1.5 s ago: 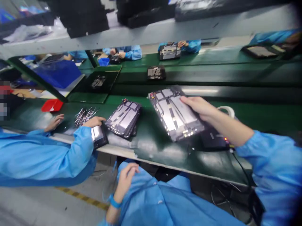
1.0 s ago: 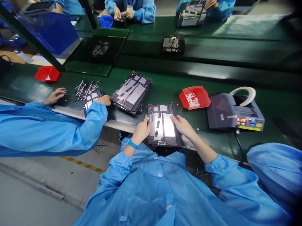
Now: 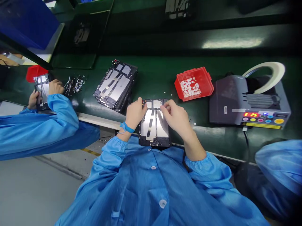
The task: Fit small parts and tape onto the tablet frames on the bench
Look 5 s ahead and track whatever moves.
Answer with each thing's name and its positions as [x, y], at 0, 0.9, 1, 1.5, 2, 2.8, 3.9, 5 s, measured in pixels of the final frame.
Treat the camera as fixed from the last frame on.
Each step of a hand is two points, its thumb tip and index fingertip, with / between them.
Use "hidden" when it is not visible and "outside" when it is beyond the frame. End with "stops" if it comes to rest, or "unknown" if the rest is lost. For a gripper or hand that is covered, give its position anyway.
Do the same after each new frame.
left hand: [145, 104]/[142, 105] [142, 106]/[144, 108] [142, 106]/[144, 109] [142, 106]/[144, 109] [142, 106]/[144, 109] [142, 106]/[144, 107] [140, 104]/[141, 108] [136, 112]/[139, 108]
right hand: [162, 108]/[163, 109] [147, 106]/[144, 107] [146, 106]/[143, 107] [147, 106]/[145, 108] [146, 106]/[145, 109] [146, 101]/[143, 103] [168, 88]/[166, 89] [145, 103]/[148, 106]

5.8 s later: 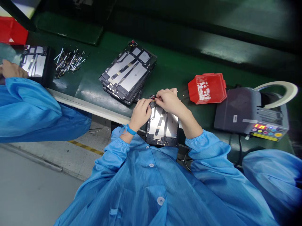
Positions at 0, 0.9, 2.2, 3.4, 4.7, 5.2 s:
short strip of pale tape: [250, 121] [250, 121] [247, 125] [158, 98] hidden hidden
left hand: [148, 106]/[154, 102] [149, 106]/[154, 102] [153, 109]/[157, 102] stops
right hand: [156, 99]/[156, 102] [159, 97]/[159, 102] [245, 125]/[241, 128] [158, 100]/[160, 101] [157, 94]/[161, 93] [154, 96]/[158, 98]

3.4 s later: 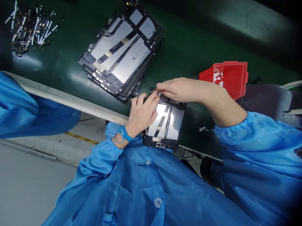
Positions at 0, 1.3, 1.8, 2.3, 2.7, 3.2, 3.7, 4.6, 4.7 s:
black and silver tablet frame: [165, 121] [164, 122] [163, 124] [165, 160] outside [14, 135] hidden hidden hidden
black and silver tablet frame: [123, 49] [123, 49] [123, 49] [123, 49] [123, 49] [119, 57] [125, 39] [159, 120] [160, 121]
left hand: [153, 110]/[159, 97] [154, 109]/[159, 95] [153, 108]/[158, 94] [146, 149]/[145, 141] [90, 178]/[100, 160] [31, 137]/[48, 138] [64, 140]/[62, 134] [159, 97]/[154, 98] [158, 97]/[154, 97]
right hand: [159, 95]/[161, 96] [158, 86]/[163, 85] [154, 89]/[159, 91] [186, 132]/[188, 127] [182, 125]/[181, 119] [134, 31]/[141, 37] outside [170, 95]/[170, 93] [173, 97]/[171, 94]

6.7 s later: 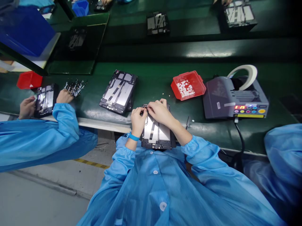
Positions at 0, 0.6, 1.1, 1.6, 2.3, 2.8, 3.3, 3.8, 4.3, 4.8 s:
left hand: [144, 111]/[146, 113] [144, 111]/[146, 113] [145, 110]/[146, 112] [146, 108]/[147, 111] [144, 107]/[147, 111] [144, 108]/[146, 110] [145, 108]/[146, 111] [143, 109]/[145, 111] [139, 113]/[143, 111] [139, 114]/[146, 111]
right hand: [148, 108]/[149, 111] [153, 106]/[152, 108] [173, 90]/[169, 89] [148, 105]/[144, 107] [148, 106]/[147, 109] [156, 101]/[155, 104] [189, 85]/[184, 84] [147, 107]/[149, 110] [149, 107]/[151, 110] [149, 108]/[151, 111]

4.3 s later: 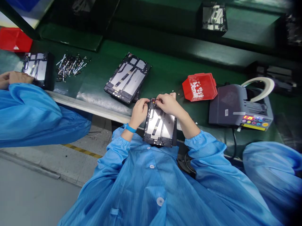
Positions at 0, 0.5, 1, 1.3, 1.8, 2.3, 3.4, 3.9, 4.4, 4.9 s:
short strip of pale tape: [238, 114] [238, 114] [238, 114] [238, 114] [238, 114] hidden [157, 101] stops
left hand: [144, 105]/[149, 103] [145, 106]/[152, 104] [149, 108]/[155, 106] [149, 108]/[154, 106] [148, 108]/[155, 102] [149, 111]/[155, 104] [150, 113]/[156, 106] [151, 113]/[157, 106] [151, 113]/[157, 106] [153, 113]/[158, 104]
right hand: [156, 101]/[157, 105] [156, 102]/[157, 105] [156, 100]/[156, 105] [156, 100]/[157, 105] [157, 100]/[157, 105] [203, 118]/[198, 122] [158, 101]/[160, 103] stops

